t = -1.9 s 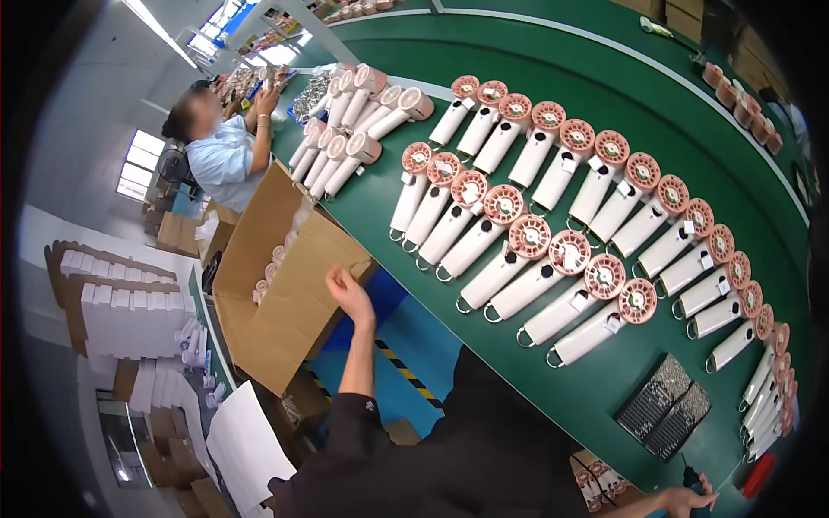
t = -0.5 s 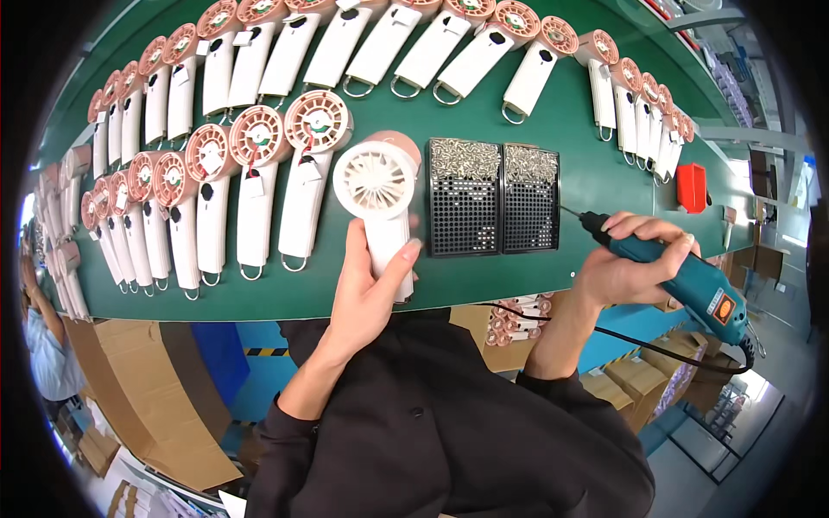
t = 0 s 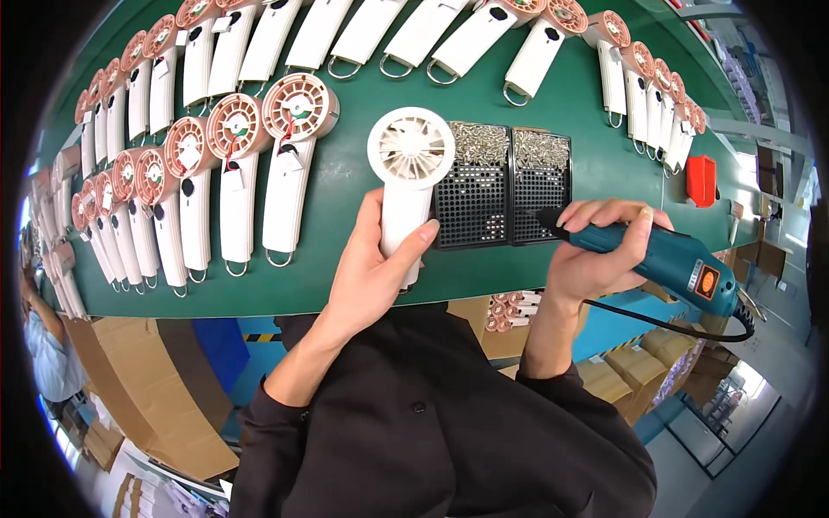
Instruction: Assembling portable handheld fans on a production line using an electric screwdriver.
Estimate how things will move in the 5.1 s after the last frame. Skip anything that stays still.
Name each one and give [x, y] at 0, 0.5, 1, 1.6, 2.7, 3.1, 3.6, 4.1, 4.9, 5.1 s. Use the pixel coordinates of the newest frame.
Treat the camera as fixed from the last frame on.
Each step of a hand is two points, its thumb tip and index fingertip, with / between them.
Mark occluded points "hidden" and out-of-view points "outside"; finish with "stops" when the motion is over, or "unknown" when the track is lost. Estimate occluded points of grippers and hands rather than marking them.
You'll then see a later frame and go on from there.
teal electric screwdriver: [654, 256] [658, 273] [647, 250] [642, 213] [549, 352] [526, 352] [512, 366] [640, 297] [629, 277] [639, 288]
white and pink handheld fan: [408, 194] [414, 195] [391, 176] [396, 170] [405, 169] [408, 170] [407, 170] [409, 176] [388, 241] [392, 243]
left hand: [432, 224]/[411, 194] [433, 225]/[413, 198] [412, 220]/[398, 181] [414, 214]/[400, 171] [418, 212]/[403, 168] [422, 214]/[403, 168] [421, 214]/[405, 168] [406, 238]/[385, 182] [372, 276]/[354, 217] [375, 285]/[411, 226]
right hand: [645, 210]/[648, 202] [659, 233]/[663, 223] [628, 202]/[645, 186] [611, 157]/[601, 164] [551, 360]/[583, 297] [506, 352]/[540, 297] [470, 345]/[504, 305] [637, 256]/[648, 236] [606, 230]/[623, 217] [637, 247]/[644, 234]

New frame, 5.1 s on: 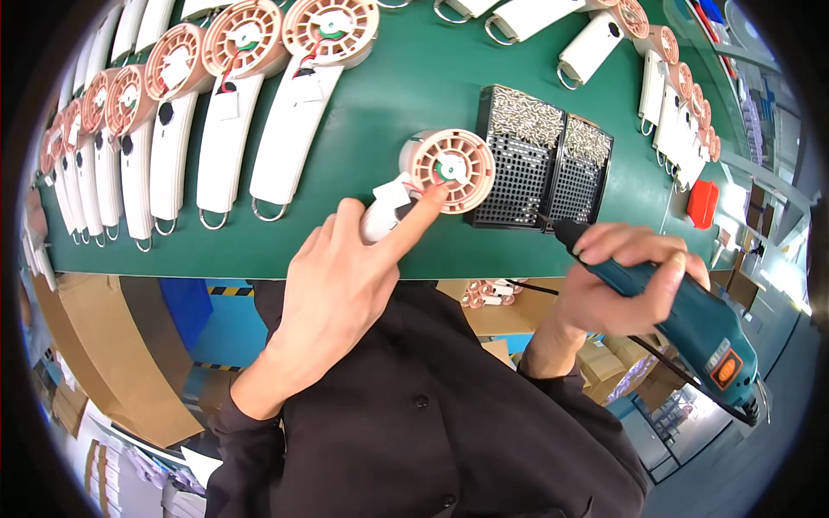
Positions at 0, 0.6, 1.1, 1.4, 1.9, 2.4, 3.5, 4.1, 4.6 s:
teal electric screwdriver: [674, 304] [635, 379] [603, 364] [598, 376] [670, 317] [662, 297] [672, 326] [626, 335] [583, 314]
white and pink handheld fan: [407, 207] [415, 218] [416, 219] [416, 219] [401, 218] [402, 216] [405, 221] [418, 221] [423, 223]
left hand: [378, 253]/[439, 192] [372, 261]/[437, 209] [377, 266]/[433, 212] [377, 262]/[432, 208] [370, 255]/[425, 192] [374, 253]/[429, 194] [369, 258]/[429, 203] [378, 264]/[433, 209] [383, 263]/[435, 213]
right hand: [680, 265]/[686, 254] [667, 391]/[707, 322] [571, 327]/[612, 274] [563, 320]/[593, 275] [673, 277]/[690, 260] [650, 250]/[670, 240] [700, 311]/[708, 281] [672, 322]/[682, 227] [558, 244]/[580, 195]

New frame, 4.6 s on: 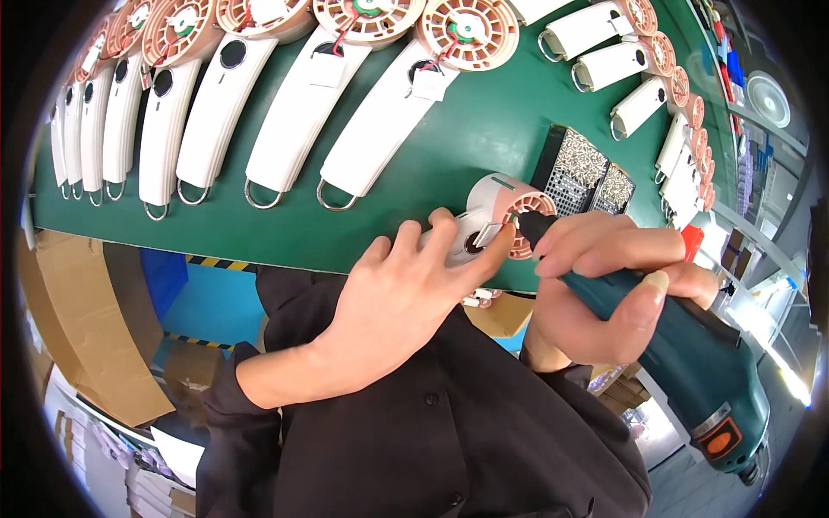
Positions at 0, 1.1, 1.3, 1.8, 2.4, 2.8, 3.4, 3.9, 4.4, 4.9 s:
teal electric screwdriver: [661, 339] [662, 339] [667, 334] [667, 362] [659, 385] [659, 388] [667, 356] [672, 347] [680, 337] [677, 337]
white and pink handheld fan: [479, 236] [481, 228] [483, 229] [478, 231] [460, 232] [463, 232] [459, 226] [473, 238] [475, 247] [475, 247]
left hand: [431, 266]/[495, 229] [433, 267]/[495, 227] [437, 267]/[498, 229] [430, 266]/[501, 223] [467, 264]/[498, 246] [460, 269]/[485, 254] [451, 255]/[473, 243] [487, 245]/[499, 238] [604, 177]/[597, 166] [613, 224]/[632, 219]
right hand: [657, 298]/[666, 267] [656, 440]/[708, 266] [665, 446]/[707, 257] [667, 478]/[731, 327] [678, 472]/[711, 386] [673, 470]/[710, 387] [682, 427]/[712, 333] [676, 416]/[713, 326] [673, 399]/[701, 309] [675, 394]/[701, 315]

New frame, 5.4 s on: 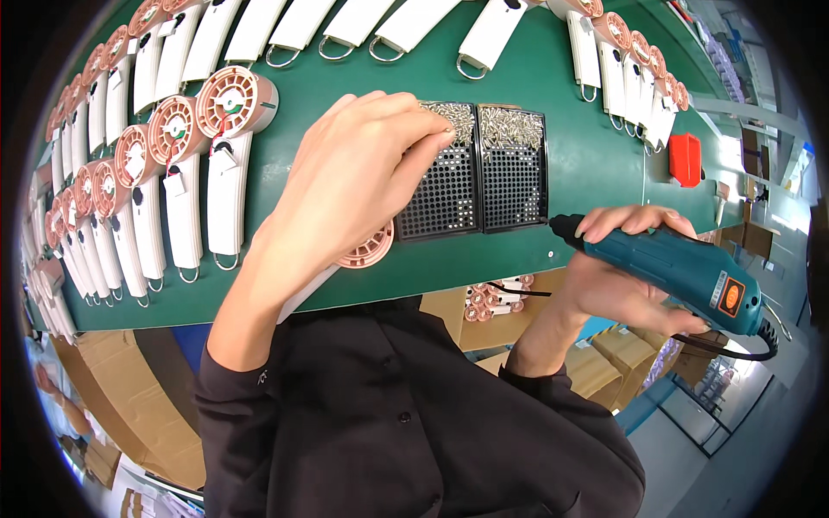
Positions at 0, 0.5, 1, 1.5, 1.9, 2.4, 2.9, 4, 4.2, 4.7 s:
teal electric screwdriver: [671, 263] [655, 257] [654, 258] [655, 262] [648, 265] [651, 275] [580, 333] [336, 330] [355, 325] [325, 321]
white and pink handheld fan: [321, 272] [321, 272] [321, 272] [321, 272] [321, 272] [321, 272] [335, 261] [341, 263] stops
left hand: [435, 144]/[433, 131] [440, 336]/[431, 329] [424, 337]/[406, 332] [419, 330]/[402, 325] [419, 331]/[400, 327] [354, 305]/[332, 281] [322, 292]/[357, 249] [334, 300]/[364, 256] stops
right hand: [693, 348]/[677, 207] [687, 339]/[661, 204] [683, 345]/[655, 208] [683, 349]/[659, 210] [678, 328]/[650, 217] [691, 278]/[662, 234] [689, 462]/[698, 292] [340, 429]/[334, 225] [355, 426]/[374, 252] [309, 385]/[347, 248]

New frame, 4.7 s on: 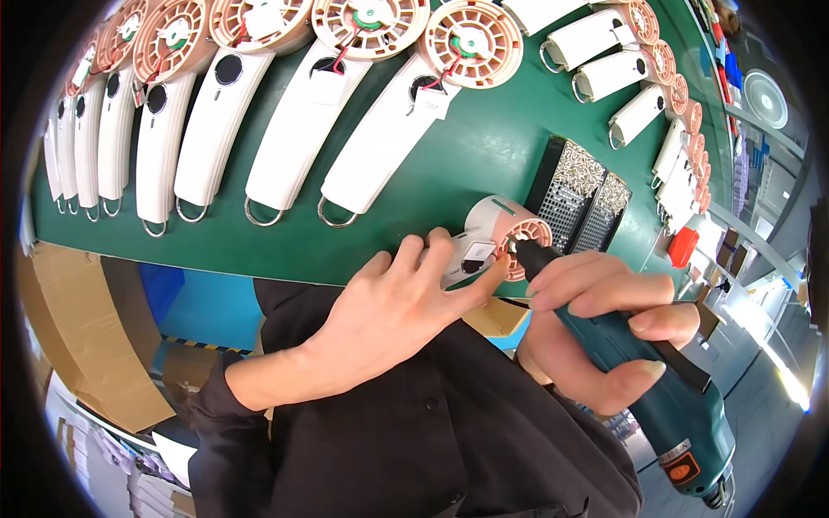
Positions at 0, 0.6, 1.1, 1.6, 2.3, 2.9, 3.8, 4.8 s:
teal electric screwdriver: [637, 363] [679, 370] [670, 335] [670, 334] [683, 354] [694, 326] [663, 319] [653, 314]
white and pink handheld fan: [474, 259] [479, 244] [470, 237] [472, 238] [484, 241] [487, 240] [668, 203] [657, 131]
left hand: [435, 291]/[491, 263] [421, 272]/[499, 239] [426, 262]/[488, 228] [428, 265]/[491, 228] [429, 267]/[503, 233] [443, 279]/[484, 213] [628, 226]/[668, 163] [632, 168]/[658, 143]
right hand: [635, 402]/[654, 321] [695, 388]/[706, 351] [684, 325]/[678, 307] [689, 333]/[684, 312] [707, 395]/[723, 333] [698, 333]/[696, 274] [675, 293]/[667, 291] [661, 286]/[657, 285]

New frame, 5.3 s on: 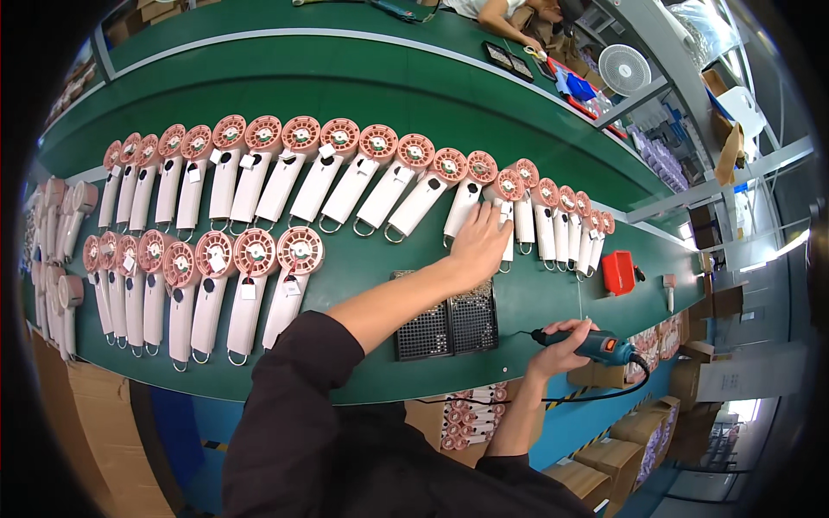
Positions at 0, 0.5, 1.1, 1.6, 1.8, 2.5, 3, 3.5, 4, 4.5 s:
teal electric screwdriver: [593, 344] [598, 343] [601, 354] [597, 353] [595, 344] [608, 328] [566, 353] [541, 342] [535, 340] [488, 405]
white and pink handheld fan: [422, 197] [422, 197] [420, 200] [446, 205] [444, 209] [437, 216] stops
white and pink handheld fan: [69, 311] [69, 311] [69, 311] [69, 311] [69, 311] [69, 311] [67, 309] [176, 351] [345, 332] [362, 310]
left hand: [498, 251]/[503, 221] [510, 265]/[510, 226] [442, 224]/[445, 194] [448, 215]/[445, 195] [447, 244]/[440, 211] [91, 325]/[77, 325] [78, 318]/[76, 322] [178, 381]/[190, 355] [359, 361]/[352, 344] [381, 341]/[370, 315]
right hand: [588, 321]/[577, 327] [597, 321]/[583, 326] [600, 333]/[591, 332] [596, 328]/[592, 330] [595, 322]/[593, 323] [609, 305]/[600, 310] [570, 320]/[567, 312] [522, 310]/[526, 307] [509, 313]/[519, 308] [508, 409]/[514, 372]

